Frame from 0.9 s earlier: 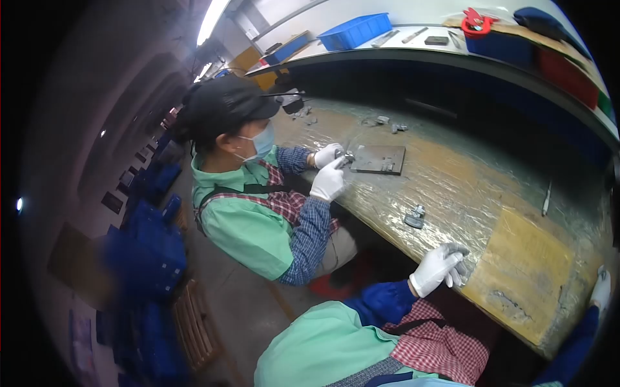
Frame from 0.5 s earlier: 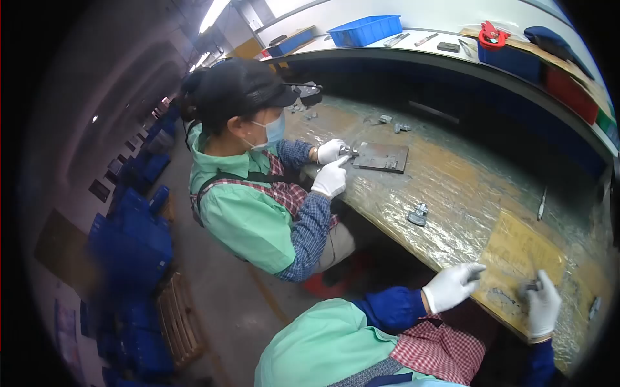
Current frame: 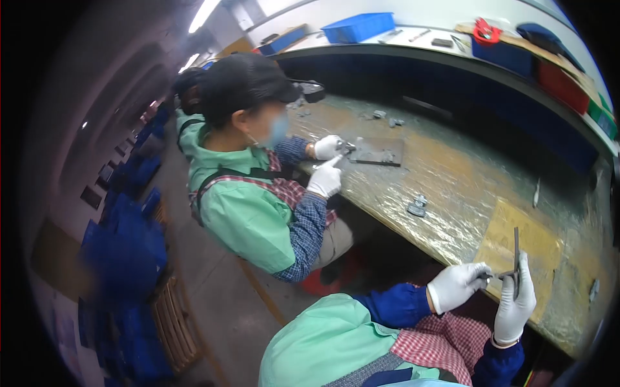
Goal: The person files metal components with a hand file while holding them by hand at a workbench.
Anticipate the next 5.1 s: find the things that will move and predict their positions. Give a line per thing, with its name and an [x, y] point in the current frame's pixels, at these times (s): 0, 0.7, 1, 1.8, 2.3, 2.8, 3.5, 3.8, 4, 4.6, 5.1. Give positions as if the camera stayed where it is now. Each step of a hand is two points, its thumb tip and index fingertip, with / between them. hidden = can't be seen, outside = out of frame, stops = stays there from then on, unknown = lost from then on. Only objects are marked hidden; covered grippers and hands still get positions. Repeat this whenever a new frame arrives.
flat metal hand file: [516, 259] [488, 281] [489, 284] [496, 271] [495, 274] [497, 259] [484, 285] [485, 268] [485, 274] [490, 294] [484, 281]
small gray metal component: [486, 277] [475, 269] stops
left hand: [483, 283]/[488, 272] [473, 275]/[478, 263] [473, 277]/[479, 265] [471, 273]/[479, 267] [468, 275]/[478, 268] [468, 282]/[474, 267] [469, 279]/[473, 265] [469, 277]/[471, 268] [470, 277]/[469, 268] [475, 276]/[476, 265] [471, 279]/[475, 264]
right hand: [503, 280]/[518, 255] [486, 304]/[491, 286] [484, 312]/[491, 289] [491, 298]/[497, 277] [489, 303]/[497, 282] [491, 281]/[503, 261] [482, 312]/[490, 290] [482, 294]/[486, 277] [484, 302]/[487, 282] [487, 321]/[494, 301] [480, 308]/[488, 285]

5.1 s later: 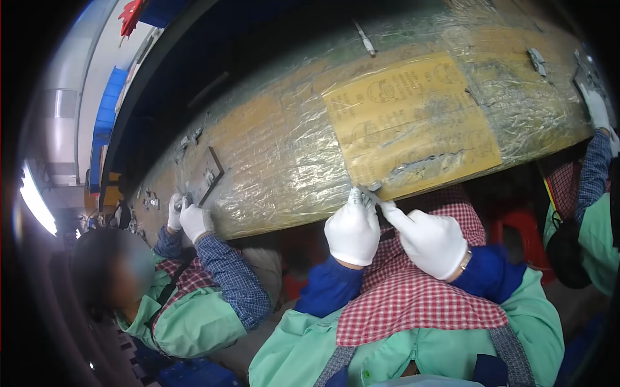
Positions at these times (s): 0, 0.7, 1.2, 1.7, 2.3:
flat metal hand file: [379, 201] [418, 195] [361, 171] [352, 178] [377, 209]
left hand: [370, 202]/[358, 187] [362, 196]/[352, 190] [370, 200]/[361, 192] [369, 203]/[368, 188] [368, 204]/[370, 191]
right hand: [405, 227]/[386, 202] [425, 218]/[425, 185] [370, 193]/[375, 188] [371, 199]/[371, 179] [401, 229]/[386, 211]

